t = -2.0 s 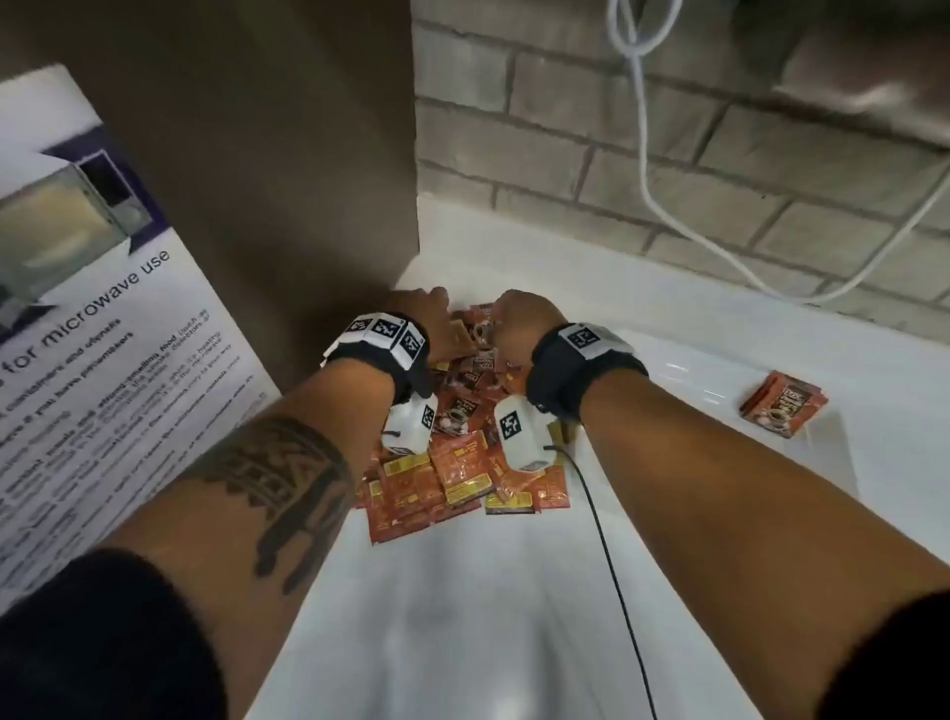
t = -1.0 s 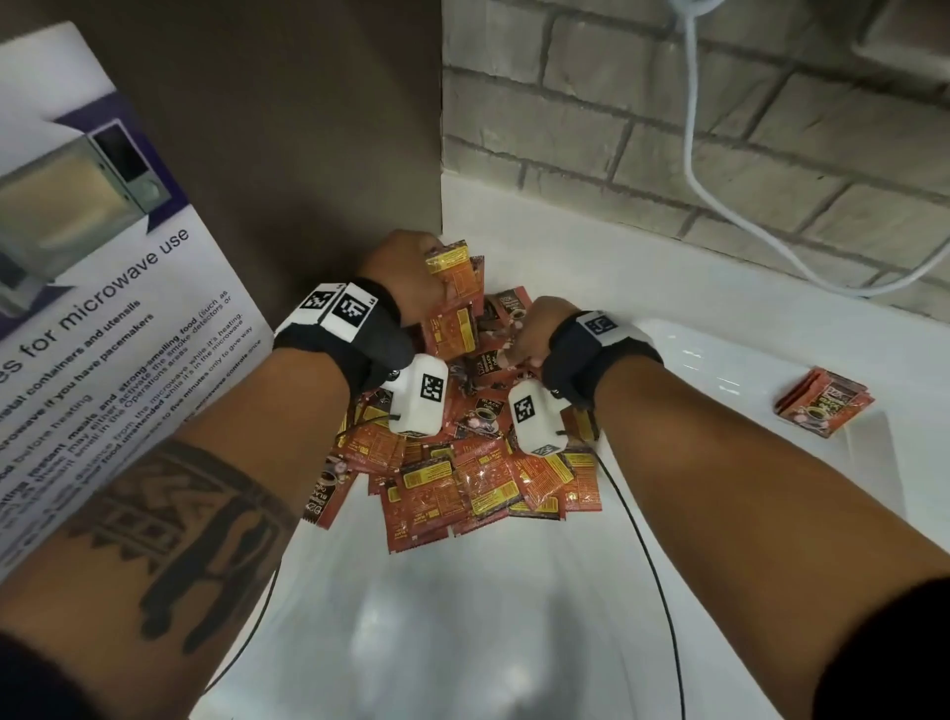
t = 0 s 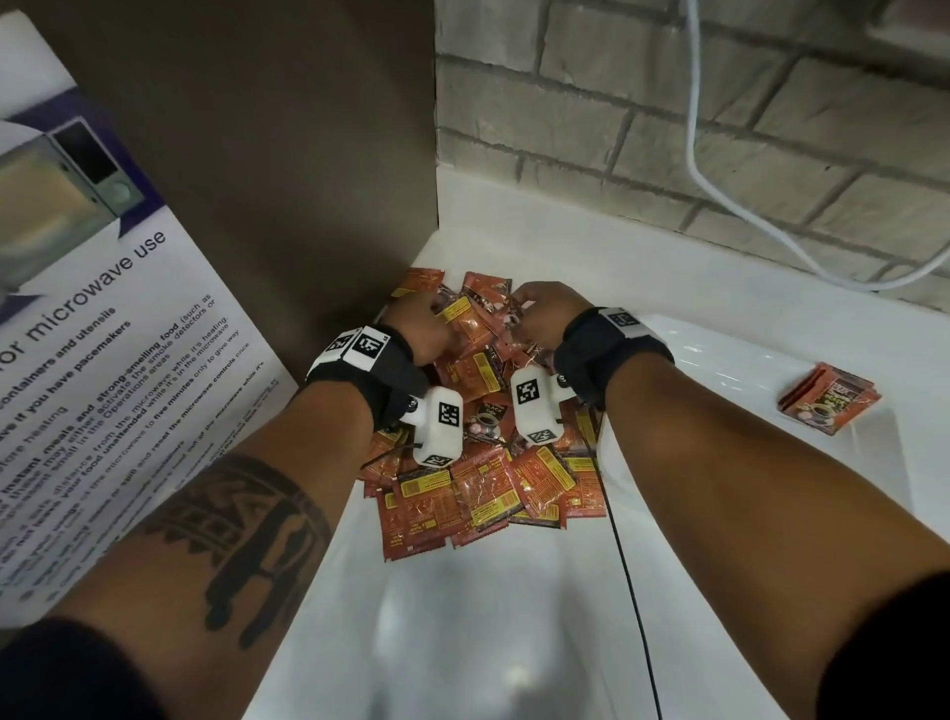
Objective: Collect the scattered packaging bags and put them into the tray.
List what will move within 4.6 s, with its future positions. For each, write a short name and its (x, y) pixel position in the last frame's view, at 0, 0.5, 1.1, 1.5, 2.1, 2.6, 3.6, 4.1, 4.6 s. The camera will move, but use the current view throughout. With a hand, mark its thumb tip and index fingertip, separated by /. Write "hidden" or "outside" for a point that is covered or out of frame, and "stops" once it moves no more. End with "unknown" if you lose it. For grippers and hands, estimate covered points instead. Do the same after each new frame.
bunch of orange coffee sachets: (475, 316) (542, 290) (721, 422) (674, 455) stops
bunch of orange coffee sachets: hidden hidden hidden hidden hidden (522, 312) (508, 344) (498, 334) (593, 266)
left hand: (468, 343)/(464, 322) (519, 314)/(518, 278) (668, 410)/(667, 393) (596, 324)/(593, 321) (482, 390)/(480, 338) (503, 391)/(477, 326) (483, 396)/(469, 332) (482, 394)/(460, 334) (472, 378)/(458, 360)
right hand: (509, 336)/(510, 311) (575, 301)/(563, 277) (727, 425)/(720, 408) (698, 334)/(695, 343) (513, 349)/(536, 330) (529, 338)/(537, 335) (512, 372)/(529, 341) (506, 342)/(521, 338) (589, 275)/(599, 263)

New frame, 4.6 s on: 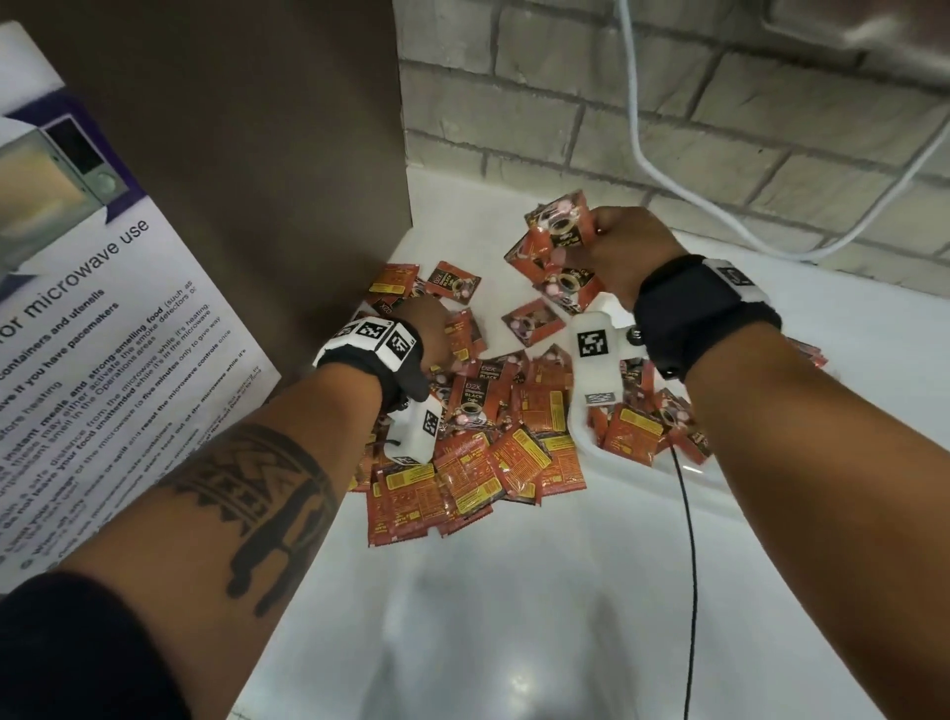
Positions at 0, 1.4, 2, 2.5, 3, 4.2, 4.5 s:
bunch of orange coffee sachets: hidden hidden hidden (428, 296) (405, 233) (387, 327) (413, 288)
bunch of orange coffee sachets: hidden hidden (440, 287) (448, 299) (454, 262) (447, 320) (518, 279)
left hand: (449, 364)/(435, 348) (436, 299)/(406, 278) (422, 345)/(399, 305) (429, 342)/(416, 309) (422, 252)/(411, 236) (383, 361)/(378, 357) (413, 319)/(406, 315)
right hand: (549, 258)/(559, 247) (510, 318)/(523, 331) (443, 315)/(452, 293) (460, 313)/(471, 288) (466, 274)/(469, 272) (450, 307)/(463, 315) (532, 267)/(537, 270)

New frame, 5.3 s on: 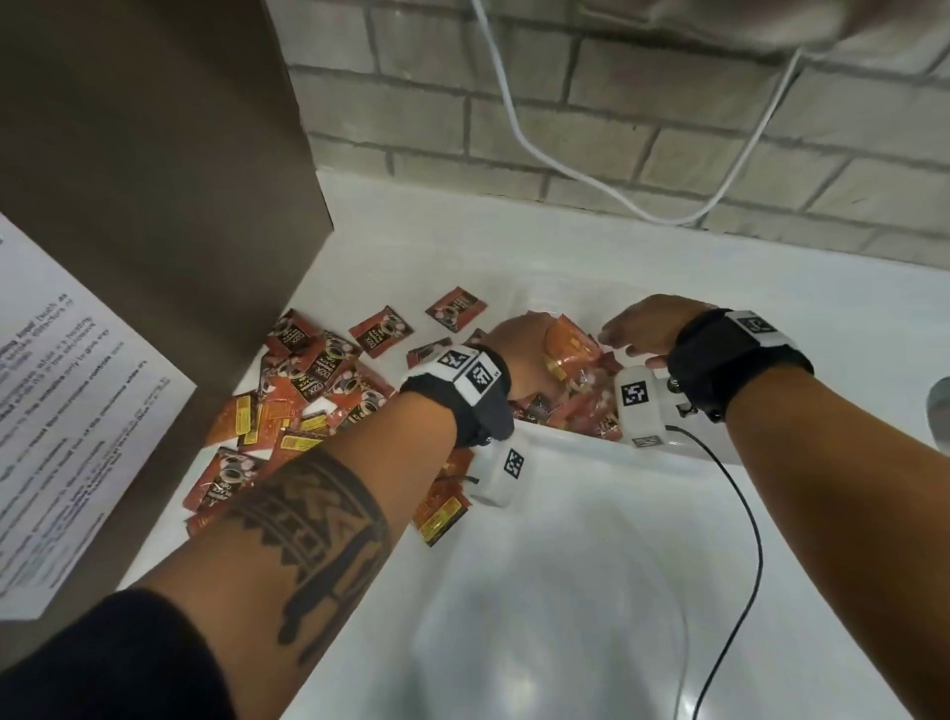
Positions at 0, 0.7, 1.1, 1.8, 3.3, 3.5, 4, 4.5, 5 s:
bunch of orange coffee sachets: hidden (464, 364) (445, 359) (417, 310) hidden hidden hidden hidden hidden
bunch of orange coffee sachets: hidden hidden hidden hidden hidden (347, 353) (338, 347) (337, 319) (301, 350)
left hand: (564, 400)/(560, 350) (444, 390)/(424, 333) (434, 394)/(430, 349) (385, 311)/(388, 290) (326, 351)/(302, 317) (314, 351)/(308, 312) (326, 371)/(308, 329) (313, 322)/(316, 293) (286, 363)/(274, 344)
right hand: (606, 343)/(613, 337) (488, 331)/(493, 306) (475, 379)/(474, 361) (446, 305)/(452, 289) (431, 310)/(433, 295) (439, 337)/(447, 294) (399, 333)/(414, 313) (411, 357)/(416, 312) (376, 345)/(395, 312)

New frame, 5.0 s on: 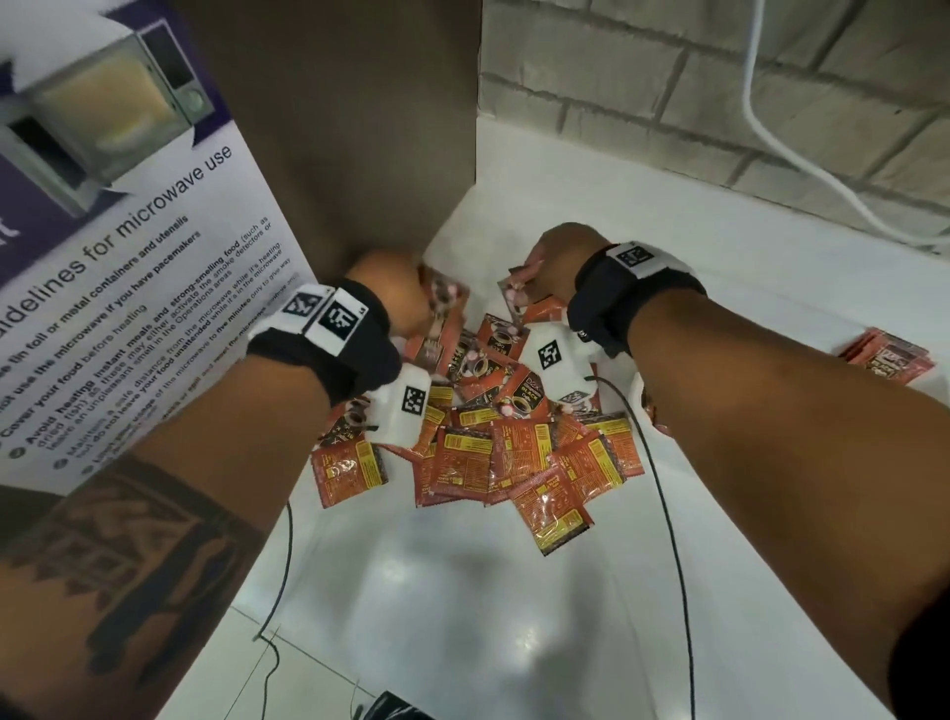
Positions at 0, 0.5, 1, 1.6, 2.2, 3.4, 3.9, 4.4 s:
bunch of orange coffee sachets: (439, 309) (475, 352) (484, 321) (696, 309) (713, 376) hidden hidden hidden
bunch of orange coffee sachets: hidden hidden hidden hidden hidden (484, 333) (441, 283) (398, 304)
bunch of orange coffee sachets: hidden hidden hidden hidden hidden (519, 332) (495, 347) (402, 419)
left hand: (425, 319)/(414, 297) (451, 347)/(428, 294) (456, 304)/(462, 282) (678, 320)/(664, 283) (695, 361)/(681, 317) (480, 353)/(471, 331) (409, 267)/(404, 269) (363, 279)/(371, 267)
right hand: (508, 316)/(529, 284) (485, 374)/(502, 335) (495, 318)/(498, 287) (722, 308)/(723, 282) (762, 375)/(750, 346) (529, 332)/(526, 322) (481, 351)/(501, 334) (409, 421)/(412, 387)

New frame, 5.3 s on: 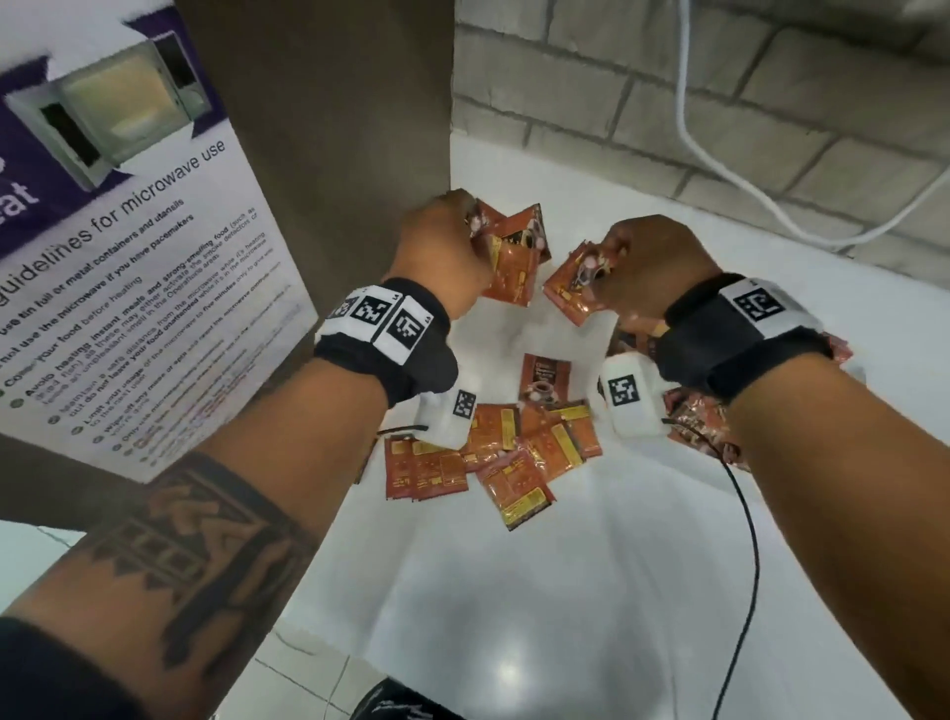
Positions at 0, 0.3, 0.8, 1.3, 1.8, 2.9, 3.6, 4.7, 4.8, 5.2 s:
bunch of orange coffee sachets: (509, 252) (644, 321) (652, 381) hidden hidden hidden hidden hidden hidden hidden
bunch of orange coffee sachets: (580, 281) (700, 319) (713, 362) hidden hidden hidden hidden hidden hidden hidden
bunch of orange coffee sachets: hidden (402, 346) (402, 346) (413, 343) (388, 306) (411, 334) (386, 404) (672, 352) (668, 341) hidden
bunch of orange coffee sachets: (545, 379) (543, 379) (542, 380) (540, 381) (520, 346) (483, 400) (453, 419) (705, 361) (699, 357) hidden
bunch of orange coffee sachets: hidden hidden hidden hidden hidden hidden hidden hidden (597, 433) (549, 435)
left hand: (483, 229)/(480, 225) (614, 293)/(616, 288) (622, 308)/(619, 274) (394, 354)/(390, 320) (376, 306)/(370, 290) (393, 346)/(396, 307) (380, 405)/(354, 403) (657, 385)/(666, 338) (653, 365)/(662, 326) (530, 492)/(501, 407)
right hand: (594, 287)/(602, 267) (693, 335)/(718, 323) (683, 299)/(689, 291) (553, 391)/(541, 348) (525, 352)/(528, 347) (499, 423)/(493, 371) (458, 450)/(454, 404) (707, 337)/(718, 318) (704, 322)/(714, 305) (566, 438)/(540, 402)

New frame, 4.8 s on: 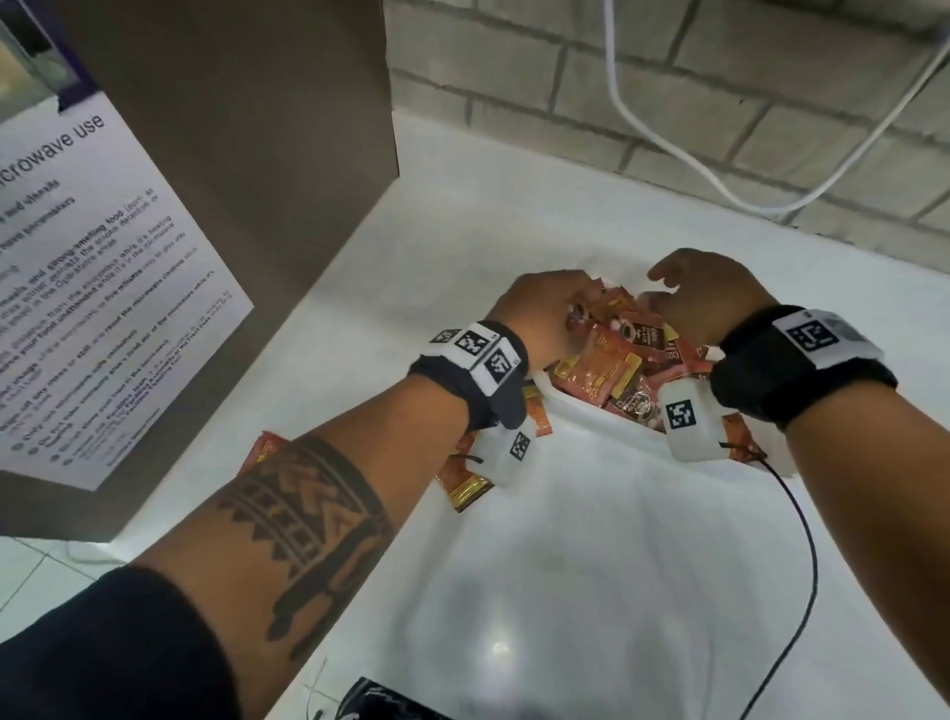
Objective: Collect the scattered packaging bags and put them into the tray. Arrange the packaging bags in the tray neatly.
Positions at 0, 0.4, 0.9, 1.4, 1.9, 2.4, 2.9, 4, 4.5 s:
bunch of orange coffee sachets: (463, 481) (469, 473) (442, 416) (381, 448) (399, 412) (289, 356) (301, 447) (579, 292) (595, 327)
bunch of orange coffee sachets: (536, 411) (490, 416) (478, 412) (486, 418) (484, 425) (435, 408) (350, 410) (674, 313) (662, 348)
left hand: (587, 340)/(595, 301) (469, 473)/(442, 390) (424, 417)/(429, 393) (371, 469)/(369, 406) (402, 430)/(393, 391) (294, 374)/(278, 347) (282, 469)/(271, 432) (599, 312)/(572, 283) (616, 334)/(584, 280)
right hand: (638, 295)/(649, 277) (505, 417)/(480, 383) (468, 418)/(464, 384) (495, 424)/(493, 392) (501, 432)/(495, 387) (442, 425)/(437, 388) (362, 430)/(341, 392) (651, 328)/(683, 302) (769, 381)/(819, 371)

